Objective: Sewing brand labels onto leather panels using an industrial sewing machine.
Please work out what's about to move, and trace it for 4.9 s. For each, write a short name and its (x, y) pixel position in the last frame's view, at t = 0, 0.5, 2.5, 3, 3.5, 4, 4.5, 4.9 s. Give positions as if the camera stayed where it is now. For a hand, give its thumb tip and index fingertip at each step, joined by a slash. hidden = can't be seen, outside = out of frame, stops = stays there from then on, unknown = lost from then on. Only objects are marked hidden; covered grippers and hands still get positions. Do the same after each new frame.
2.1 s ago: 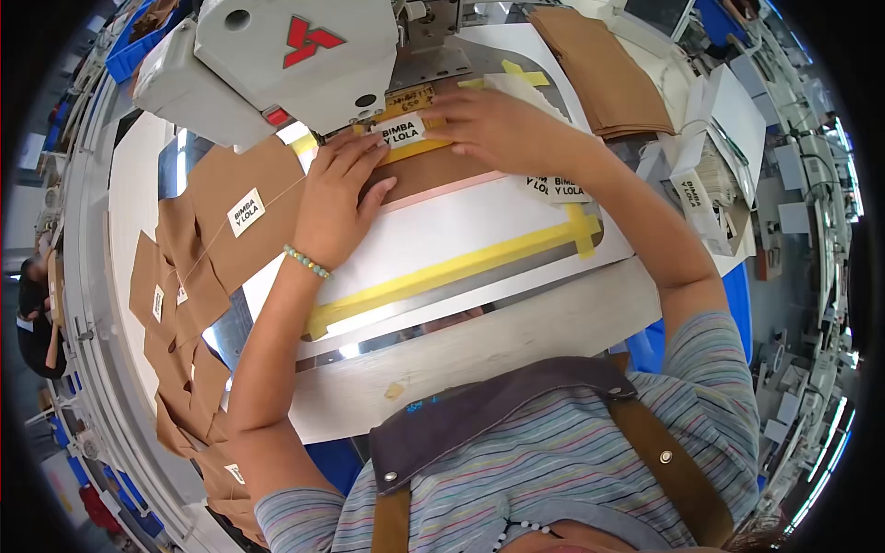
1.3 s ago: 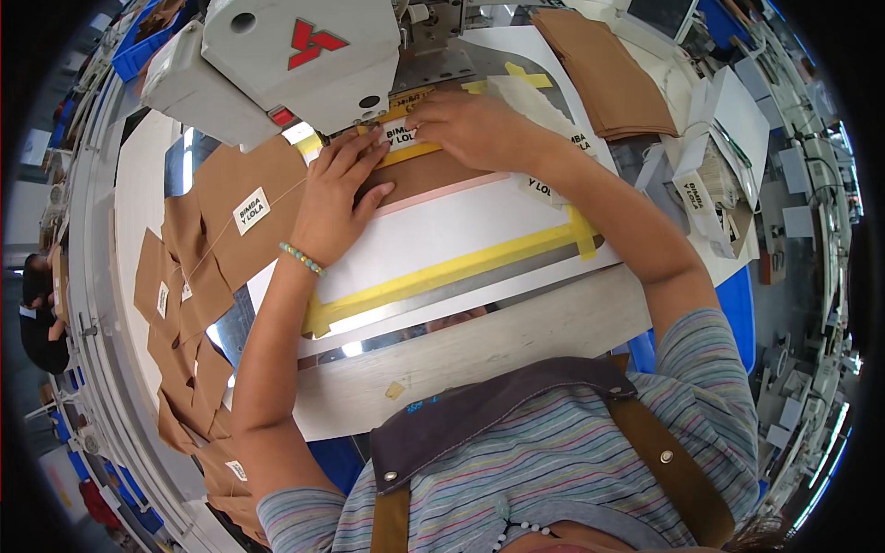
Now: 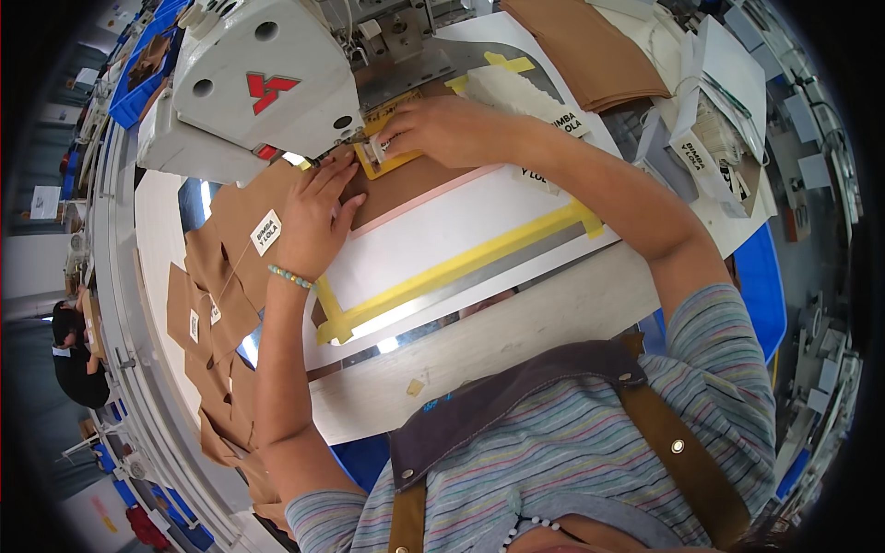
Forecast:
brown leather panel: (401, 169) (388, 145) (375, 165) (368, 153) (368, 158) (395, 160) (382, 193) (392, 184)
white BIMBA Y LOLA label: (391, 141) (382, 122) (362, 151) (359, 138) (359, 138) (393, 135) (385, 171) (395, 164)
brown leather panel with label: (257, 229) (257, 229) (257, 229) (257, 229) (257, 229) (257, 229) (262, 239) (259, 253)
left hand: (353, 198)/(350, 167) (324, 205)/(320, 175) (367, 188)/(370, 157) (342, 184)/(326, 153) (325, 208)/(310, 165) (350, 192)/(342, 167) (304, 260)/(301, 253) (395, 241)/(374, 191)
right hand: (412, 143)/(387, 154) (408, 121)/(381, 134) (539, 69)/(525, 60) (555, 93)/(535, 95) (616, 512)/(583, 502) (484, 170)/(481, 151) (467, 180)/(463, 167) (482, 179)/(461, 170)

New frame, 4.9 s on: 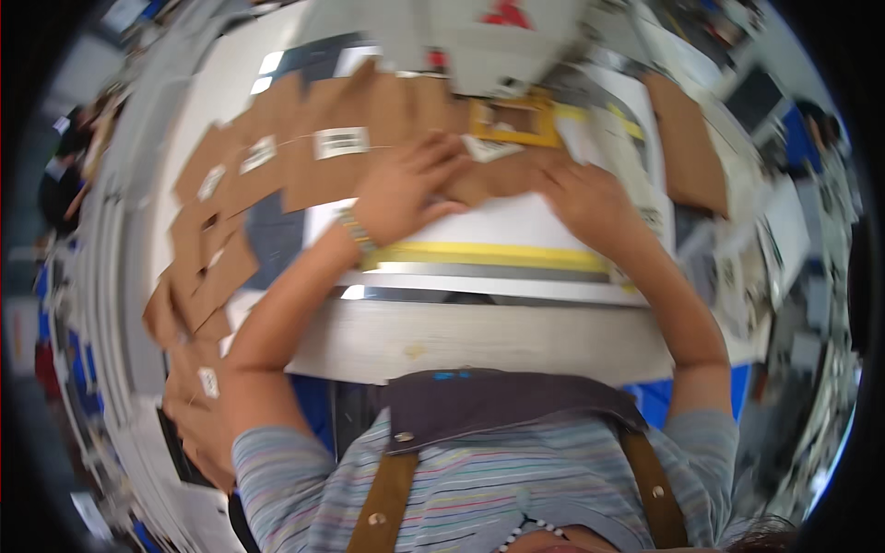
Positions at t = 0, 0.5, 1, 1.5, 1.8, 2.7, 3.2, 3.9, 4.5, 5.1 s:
brown leather panel: (491, 159) (503, 151) (335, 133) (340, 134) (306, 139) (329, 137) stops
white BIMBA Y LOLA label: (491, 147) (497, 147) (327, 144) (322, 142) (297, 149) (330, 141) stops
brown leather panel with label: (340, 141) (340, 141) (257, 141) (268, 118) (219, 156) (239, 162) stops
brown leather panel: hidden hidden (690, 153) (690, 153) (690, 153) (675, 126) (681, 118) (691, 134) (695, 111) (678, 118)
left hand: (456, 211)/(465, 157) (467, 189)/(481, 170) (280, 190)/(290, 163) (305, 141)/(301, 122) (269, 157)/(255, 131) (562, 268)/(578, 244) (658, 165)/(687, 137) (654, 140)/(658, 128) (659, 77)/(660, 73) (613, 134)/(631, 131)
right hand: (557, 201)/(546, 184) (564, 180)/(560, 168) (703, 518)/(674, 525) (634, 516)/(602, 515) (696, 201)/(688, 173) (699, 136)/(703, 134) (683, 159)/(678, 148) (659, 183)/(671, 163) (652, 181)/(666, 160) (688, 157)/(686, 145)

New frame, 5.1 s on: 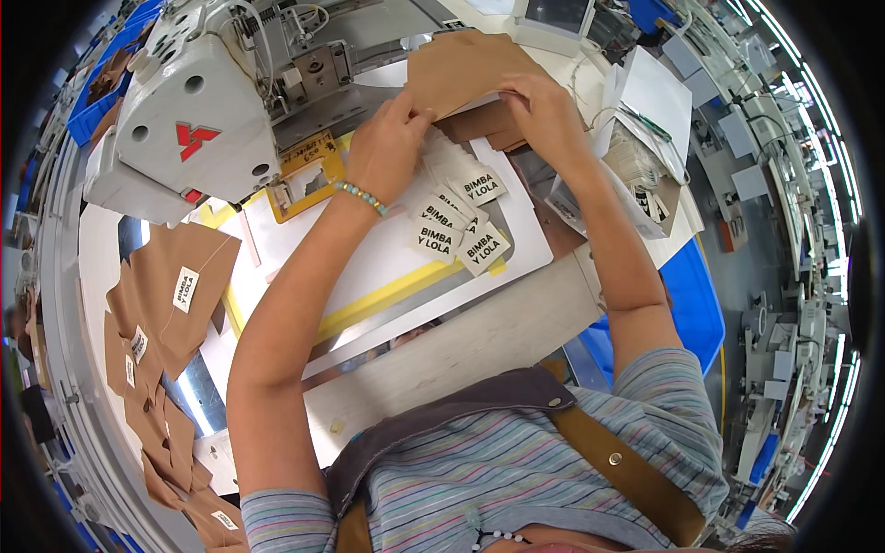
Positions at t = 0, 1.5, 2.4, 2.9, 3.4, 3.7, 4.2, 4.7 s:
brown leather panel: (467, 69) (458, 73) (320, 189) (306, 198) (303, 205) stops
left hand: (415, 126)/(433, 111) (431, 85)/(416, 36) (293, 255)/(293, 238) (291, 279)/(278, 248) (294, 293)/(280, 254) (286, 296)/(277, 256) (292, 304)/(281, 276) (295, 306)/(283, 265)
right hand: (507, 98)/(500, 86) (489, 47)/(479, 34) (414, 165)/(396, 144) (433, 153)/(418, 127) (412, 173)/(399, 139) (402, 239)/(381, 198) (415, 249)/(398, 204) (417, 258)/(394, 221)

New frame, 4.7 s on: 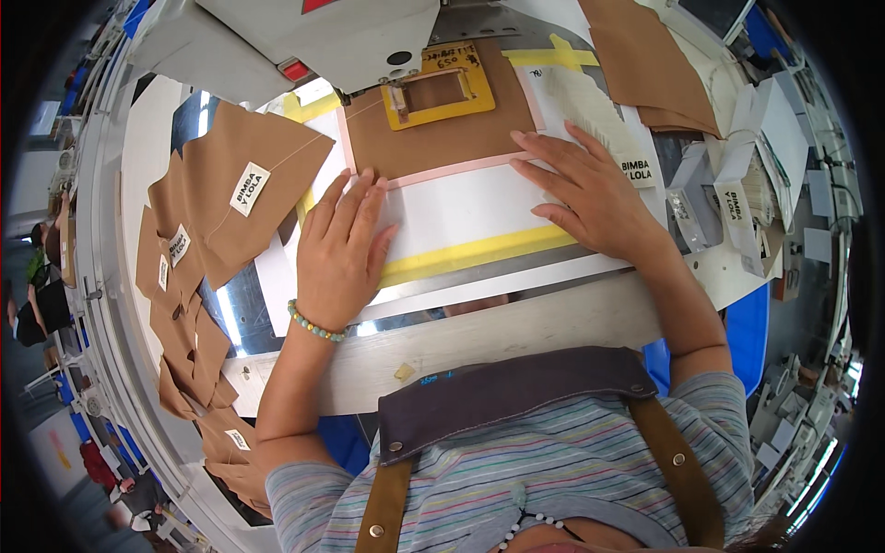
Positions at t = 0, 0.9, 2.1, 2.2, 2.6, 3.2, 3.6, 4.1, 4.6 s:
brown leather panel: (437, 122) (444, 121) (460, 131) stops
white BIMBA Y LOLA label: (615, 225) (615, 225) (467, 190) (460, 179) (433, 89) (432, 96) stops
left hand: (382, 228)/(381, 180) (360, 219)/(359, 184) (449, 196)/(472, 191) (434, 191)/(459, 182) (388, 147)/(397, 122) (400, 160)/(413, 125) (416, 165)/(419, 111) (411, 162)/(415, 104) (407, 158)/(411, 104)
right hand: (537, 210)/(521, 162) (641, 234)/(636, 196) (507, 172)/(496, 156) (494, 159)/(486, 152) (455, 68)/(449, 65) (453, 80)/(448, 81) (450, 80)/(444, 79) (483, 114)/(461, 107) (475, 122)/(455, 104)

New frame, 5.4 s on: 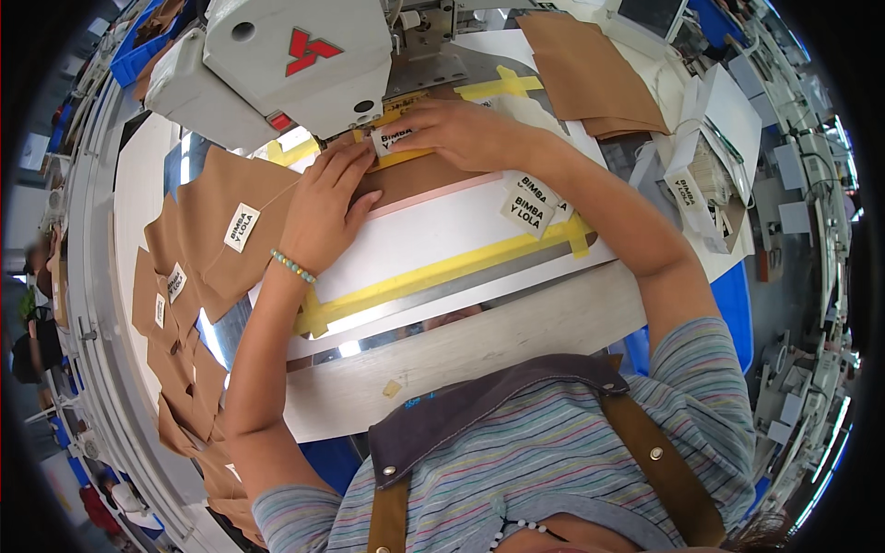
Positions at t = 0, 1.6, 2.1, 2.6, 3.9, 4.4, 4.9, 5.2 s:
brown leather panel: (239, 224) (239, 224) (239, 224) (239, 224) (239, 224) (239, 224) (239, 224) (214, 233)
white BIMBA Y LOLA label: (241, 227) (241, 227) (241, 227) (241, 227) (241, 227) (241, 227) (241, 227) (215, 237)
brown leather panel: (412, 169) (413, 139) (398, 154) (387, 158) (374, 147) (381, 152) (378, 161) (287, 188)
white BIMBA Y LOLA label: (394, 138) (394, 117) (374, 136) (359, 147) (358, 133) (372, 132) (389, 151) (279, 201)
left hand: (371, 193)/(371, 152) (346, 190)/(344, 154) (358, 185)/(359, 146) (361, 187)/(368, 154) (326, 180)/(314, 147) (331, 200)/(321, 153) (349, 204)/(349, 194) (252, 256)/(252, 235)
right hand: (427, 139)/(394, 148) (460, 102)/(435, 95) (544, 54)/(526, 42) (532, 60)/(515, 52) (526, 72)/(510, 64) (463, 165)/(460, 152) (456, 180)/(450, 168) (468, 177)/(463, 168)

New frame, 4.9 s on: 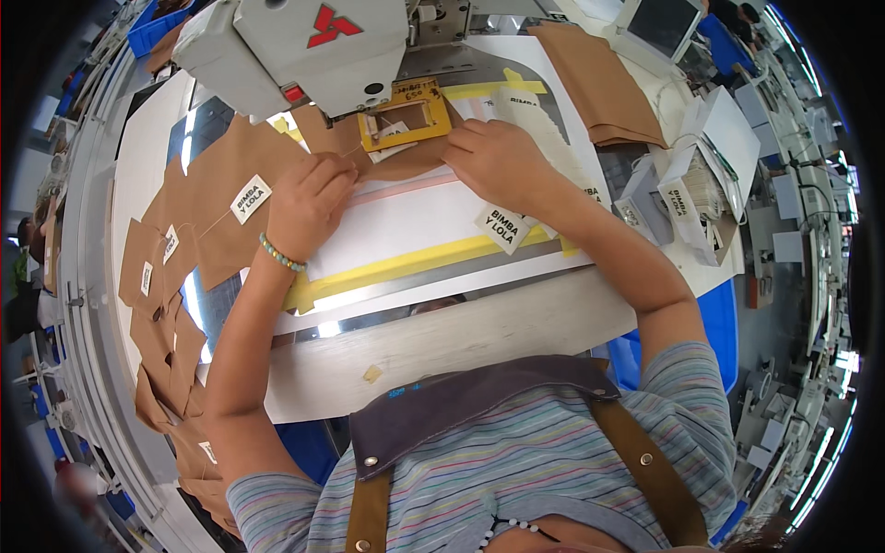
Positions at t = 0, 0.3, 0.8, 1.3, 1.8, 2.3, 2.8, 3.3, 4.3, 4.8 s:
brown leather panel: (242, 194) (213, 199) (201, 207) stops
white BIMBA Y LOLA label: (250, 198) (213, 205) (198, 214) (185, 223) stops
brown leather panel: (380, 145) (287, 167) (248, 188) (257, 185) (253, 194) stops
white BIMBA Y LOLA label: (391, 140) (278, 181) (240, 198) (249, 193) stops
brown leather panel: (597, 83) (597, 83) (597, 83) (599, 89) (588, 62) (588, 67) (555, 69) (446, 114) (413, 140) (408, 143)
left hand: (347, 187)/(349, 176) (246, 231)/(248, 210) (218, 234)/(208, 210) (324, 206)/(322, 187) (464, 193)/(471, 165) (530, 106)/(550, 88) (484, 131)/(493, 123) (390, 193)/(396, 177) (338, 230)/(344, 192) (342, 236)/(353, 197)
right hand: (454, 173)/(449, 160) (465, 169)/(461, 160) (540, 166)/(536, 151) (597, 115)/(592, 103) (610, 72)/(608, 65) (586, 103)/(582, 96) (607, 93)/(598, 82) (515, 135)/(498, 120) (487, 208)/(482, 160) (485, 212)/(483, 158)

